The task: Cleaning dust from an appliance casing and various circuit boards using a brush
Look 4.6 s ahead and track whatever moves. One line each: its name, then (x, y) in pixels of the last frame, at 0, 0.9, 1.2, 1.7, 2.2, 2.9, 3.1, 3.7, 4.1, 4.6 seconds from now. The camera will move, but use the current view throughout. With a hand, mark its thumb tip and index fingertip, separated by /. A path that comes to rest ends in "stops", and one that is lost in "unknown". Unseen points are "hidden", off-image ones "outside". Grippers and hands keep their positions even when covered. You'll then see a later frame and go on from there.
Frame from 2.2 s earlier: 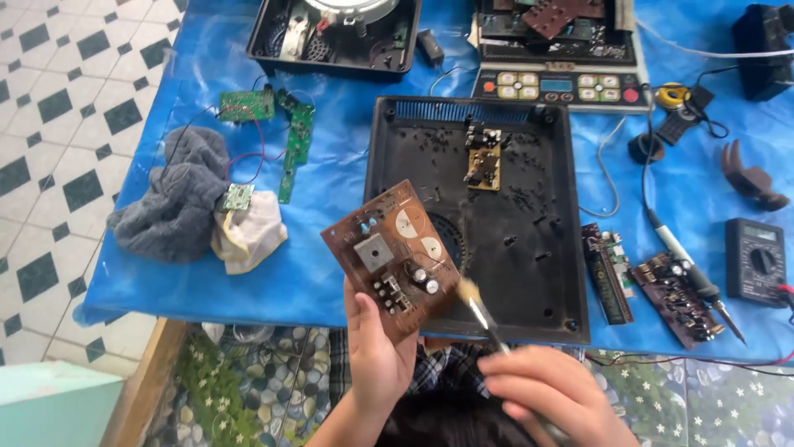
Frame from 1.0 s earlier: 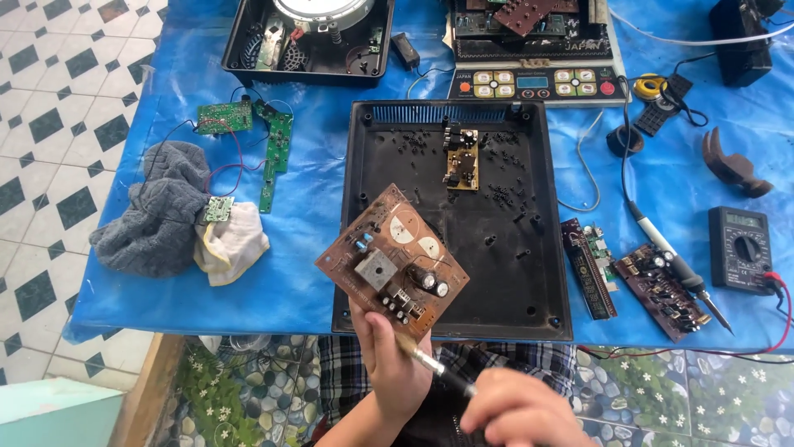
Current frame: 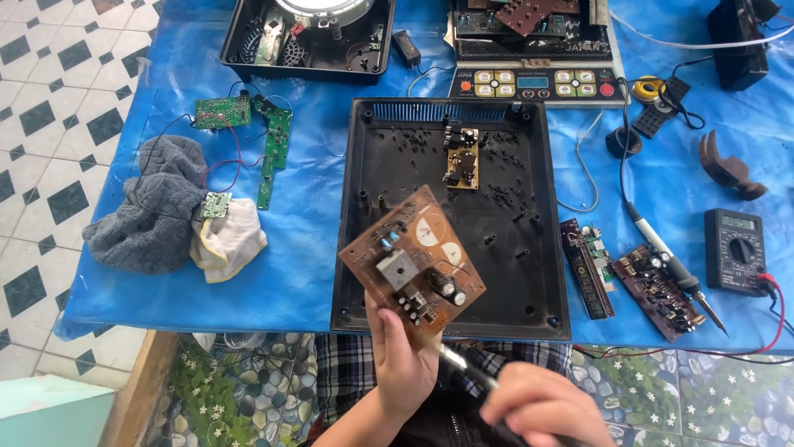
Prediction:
brown circuit board with green underside: (412, 264) (420, 270) (420, 271) (413, 268) (417, 268) (450, 274) (465, 287) (461, 295) (450, 290) (454, 297)
black-handled paintbrush: (499, 392) (525, 383) (522, 392) (549, 337) (541, 335) (543, 365) (530, 334) (577, 251) (604, 286) (577, 318)
left hand: (387, 312)/(375, 271) (390, 312)/(381, 273) (389, 313)/(378, 276) (388, 306)/(377, 265) (387, 303)/(382, 265) (451, 333)/(434, 262) (454, 349)/(443, 272) (447, 353)/(445, 279) (438, 347)/(424, 266) (423, 337)/(423, 266)
right hand: (538, 428)/(509, 421) (545, 418)/(520, 407) (546, 429)/(518, 421) (568, 375)/(545, 368) (555, 367)/(533, 357) (581, 413)/(546, 405) (541, 369)/(516, 376) (596, 279)/(574, 263) (658, 318)/(625, 302) (591, 305)/(558, 298)

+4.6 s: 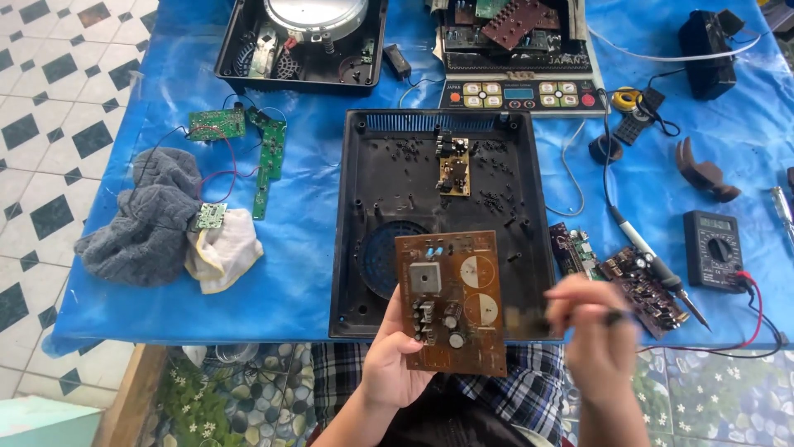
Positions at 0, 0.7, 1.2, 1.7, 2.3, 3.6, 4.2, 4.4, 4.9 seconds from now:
brown circuit board with green underside: (452, 302) (447, 295) (433, 317) (430, 320) (421, 316) (420, 306) (427, 312) (437, 318) (442, 326)
black-handled paintbrush: (571, 318) (488, 365) (578, 387) (528, 297) (526, 302) (498, 396) (517, 389) (530, 383) (498, 418)
left hand: (422, 342)/(421, 272) (452, 380)/(425, 272) (416, 322)/(460, 290) (422, 320)/(457, 290) (411, 315)/(443, 287) (419, 321)/(449, 289) (412, 314)/(456, 293) (422, 315)/(461, 293) (430, 314)/(474, 306)
right hand: (583, 305)/(552, 299) (464, 345)/(465, 342) (635, 412)/(549, 354) (550, 361)/(518, 339) (540, 357)/(514, 341) (524, 437)/(500, 421) (531, 426)/(516, 413) (563, 421)/(531, 409) outside

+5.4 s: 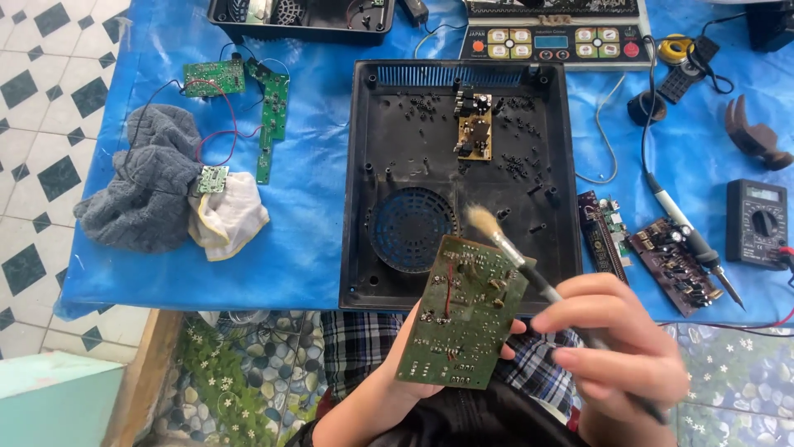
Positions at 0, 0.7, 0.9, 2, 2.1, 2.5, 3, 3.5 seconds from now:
brown circuit board with green underside: (464, 312) (454, 300) (450, 301) (450, 295) (450, 296) (448, 292) (428, 288) (430, 289)
black-handled paintbrush: (561, 308) (507, 415) (556, 398) (584, 367) (555, 391) (556, 359) (542, 347) (492, 339)
left hand: (454, 299)/(494, 284) (439, 288)/(491, 286) (446, 302)/(488, 289) (433, 284)/(485, 277) (437, 287)/(484, 277) (428, 280)/(482, 269) (409, 280)/(453, 256) (418, 280)/(457, 263)
right hand: (589, 381)/(553, 359) outside (595, 428)/(544, 411) (625, 407)/(596, 385) (581, 416)/(557, 396) (604, 374)/(560, 365) (561, 363)/(526, 347) (515, 379)/(485, 364)

